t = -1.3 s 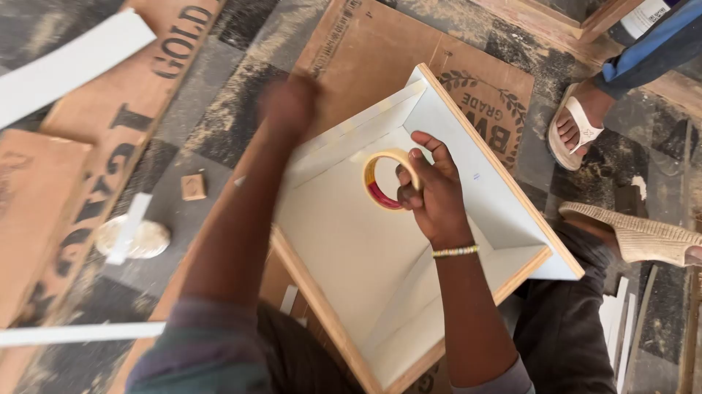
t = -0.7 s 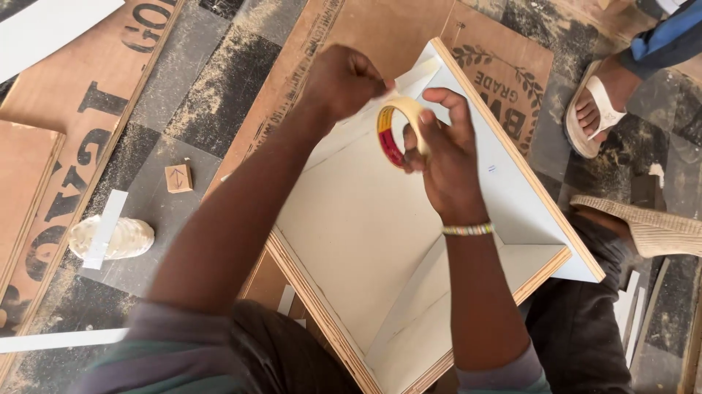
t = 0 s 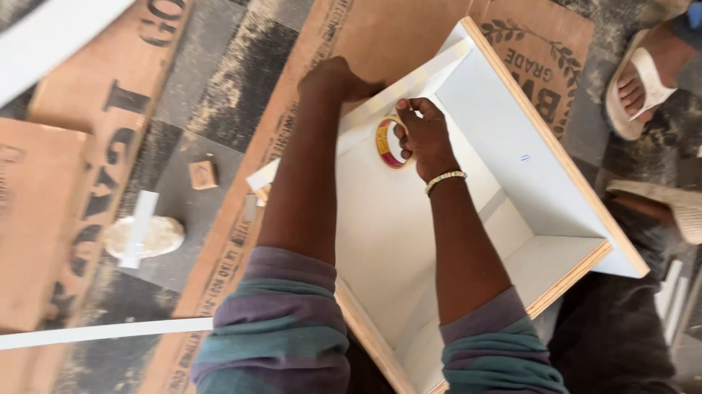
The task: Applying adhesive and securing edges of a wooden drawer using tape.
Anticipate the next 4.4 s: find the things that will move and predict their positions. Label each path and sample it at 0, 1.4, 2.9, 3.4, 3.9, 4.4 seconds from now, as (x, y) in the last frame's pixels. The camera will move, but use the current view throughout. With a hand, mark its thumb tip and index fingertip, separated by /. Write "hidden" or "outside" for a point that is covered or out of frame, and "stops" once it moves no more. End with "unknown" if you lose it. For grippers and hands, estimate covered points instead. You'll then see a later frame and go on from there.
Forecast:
white plywood drawer: (439, 219) (434, 279) (422, 222) (440, 247) stops
masking tape roll: (395, 142) (570, 374) (450, 373) stops
plastic cup of white glue: (144, 236) (144, 236) (144, 236) (144, 236) (144, 236) (159, 245)
left hand: (383, 92)/(341, 78) (355, 339)/(287, 301) (430, 304)/(413, 263) (134, 383)/outside (178, 299)/(113, 284) (185, 263)/(133, 250)
right hand: (397, 99)/(398, 110) (559, 390)/(602, 371) (503, 380)/(499, 369) (533, 349)/(565, 307) outside/(518, 382) outside/(409, 392)

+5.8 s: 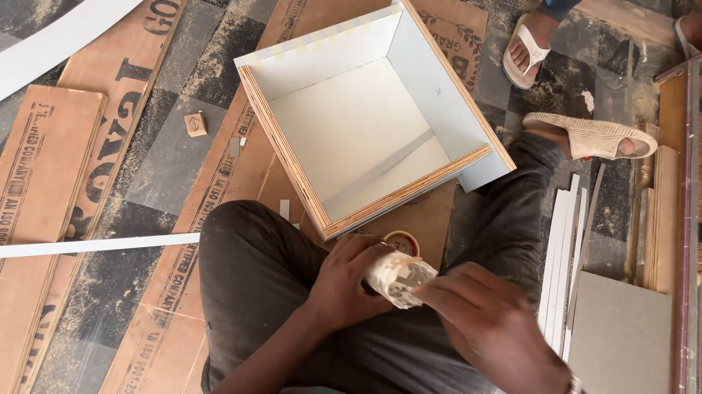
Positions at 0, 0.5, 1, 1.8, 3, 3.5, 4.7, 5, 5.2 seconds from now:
plastic cup of white glue: (399, 278) (387, 262) (392, 257) (355, 236) (274, 175) (276, 171) (269, 169) stops
short white spreader strip: (408, 289) (434, 269) (443, 270) (430, 262) (419, 209) (449, 184) (449, 181) (480, 167) (471, 165)
left hand: (395, 299)/(390, 248) (383, 284)/(376, 235) (380, 278)/(380, 231) (355, 261)/(343, 219) (299, 189)/(269, 165) (302, 186)/(270, 159) (299, 180)/(267, 155) stops
right hand: (442, 311)/(425, 288) (477, 279)/(477, 265) (455, 285)/(452, 273) (434, 268)/(428, 248) (419, 220)/(420, 208) (464, 186)/(456, 187) (458, 188)/(459, 172) (484, 171)/(488, 153) (475, 186)/(484, 158)

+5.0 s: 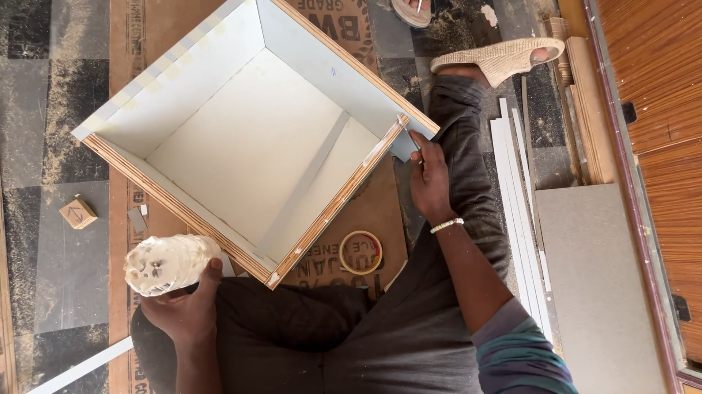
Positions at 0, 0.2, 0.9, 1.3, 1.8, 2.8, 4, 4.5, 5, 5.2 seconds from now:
short white spreader strip: (412, 137) (403, 135) (401, 150) (413, 124) (415, 126) (417, 125) (397, 137) (412, 128) (384, 154) (372, 174)
right hand: (415, 151)/(413, 132) (413, 168)/(411, 136) (410, 161)/(402, 142) (423, 146)/(420, 125) (430, 153)/(423, 128) (434, 151)/(426, 126) (407, 160)/(403, 138) (423, 160)/(418, 134) (392, 188)/(388, 157) (392, 198)/(386, 171)

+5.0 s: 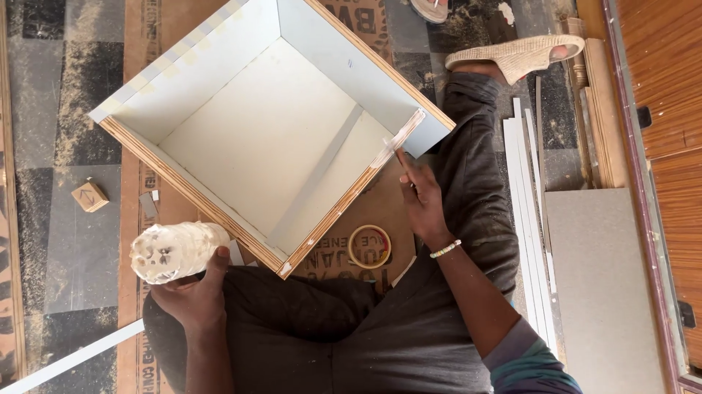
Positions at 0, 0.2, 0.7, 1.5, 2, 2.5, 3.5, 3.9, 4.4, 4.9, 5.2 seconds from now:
plastic cup of white glue: (178, 252) (176, 252) (180, 254) (178, 254) (179, 252) (179, 252) (230, 260) (236, 260) (239, 256) stops
short white spreader strip: (394, 150) (381, 170) (365, 166) (385, 163) (366, 188) (349, 204) (233, 271) (232, 269) (239, 257) (272, 254) (291, 252)
left hand: (222, 247)/(173, 234) (220, 247)/(170, 234) (220, 250)/(175, 236) (222, 249)/(174, 236) (222, 250)/(174, 237) (220, 250)/(169, 238) (245, 265)/(195, 245) (248, 268)/(203, 242) (247, 266)/(204, 240) (246, 268)/(203, 241) (252, 264)/(207, 240)
right hand: (401, 185)/(398, 153) (401, 195)/(396, 167) (399, 192)/(379, 161) (404, 191)/(393, 164) (380, 222)/(373, 190) (373, 236)/(359, 208) (276, 272)/(247, 261) (260, 276)/(239, 267) (266, 259)/(250, 253) (291, 256)/(283, 247) (304, 260)/(305, 253)

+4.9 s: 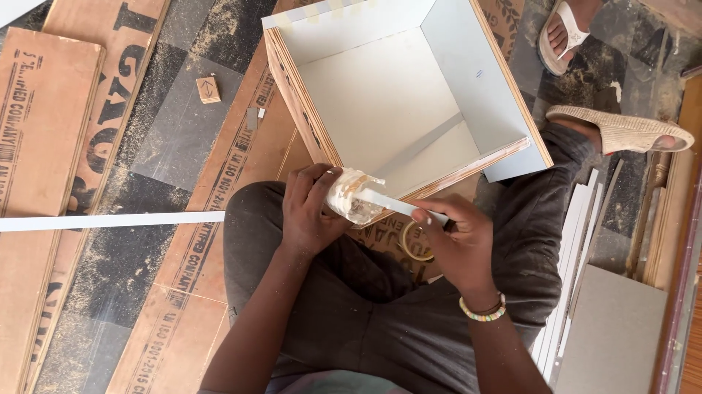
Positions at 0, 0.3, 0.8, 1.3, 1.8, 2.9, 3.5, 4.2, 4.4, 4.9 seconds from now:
plastic cup of white glue: (355, 196) (356, 196) (351, 194) (346, 192) (323, 176) stops
short white spreader strip: (397, 206) (391, 214) (377, 216) (381, 222) (428, 210) (406, 211) (454, 194) (432, 203) (435, 205) (402, 211)
left hand: (350, 210)/(338, 170) (355, 209)/(339, 170) (355, 208)/(337, 170) (356, 205)/(333, 169) (343, 188)/(317, 161) stops
right hand: (411, 215)/(413, 205) (402, 226)/(402, 221) (381, 234)/(386, 218) (379, 236)/(385, 213) (431, 232)/(442, 210) (420, 234)/(420, 208) (461, 230)/(460, 198) (435, 245)/(444, 207) (447, 244)/(447, 207) (414, 250)/(413, 211)

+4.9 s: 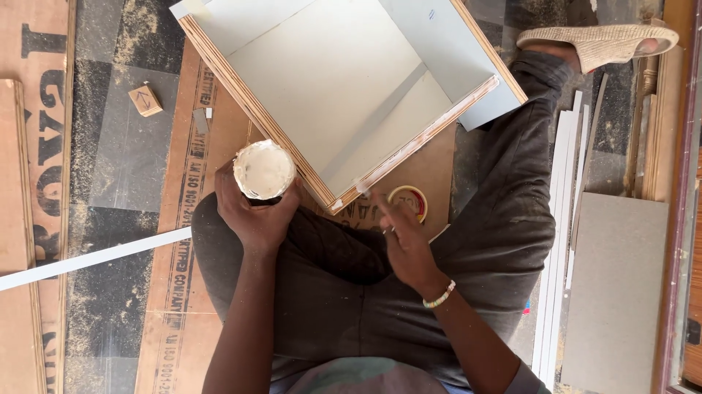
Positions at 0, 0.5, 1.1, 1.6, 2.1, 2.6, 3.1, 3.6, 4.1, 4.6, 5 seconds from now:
short white spreader strip: (364, 190) (398, 172) (365, 187) (365, 191) (348, 205) (333, 219) (338, 213) (348, 210) (351, 210) (389, 173) (408, 155)
right hand: (385, 228)/(375, 189) (411, 214)/(408, 179) (382, 232)/(377, 191) (390, 231)/(378, 193) (364, 249)/(358, 210) (360, 259)/(346, 220) (366, 246)/(357, 212) (364, 244)/(359, 211) (372, 246)/(361, 210) (401, 218)/(398, 181) (442, 200)/(418, 160)

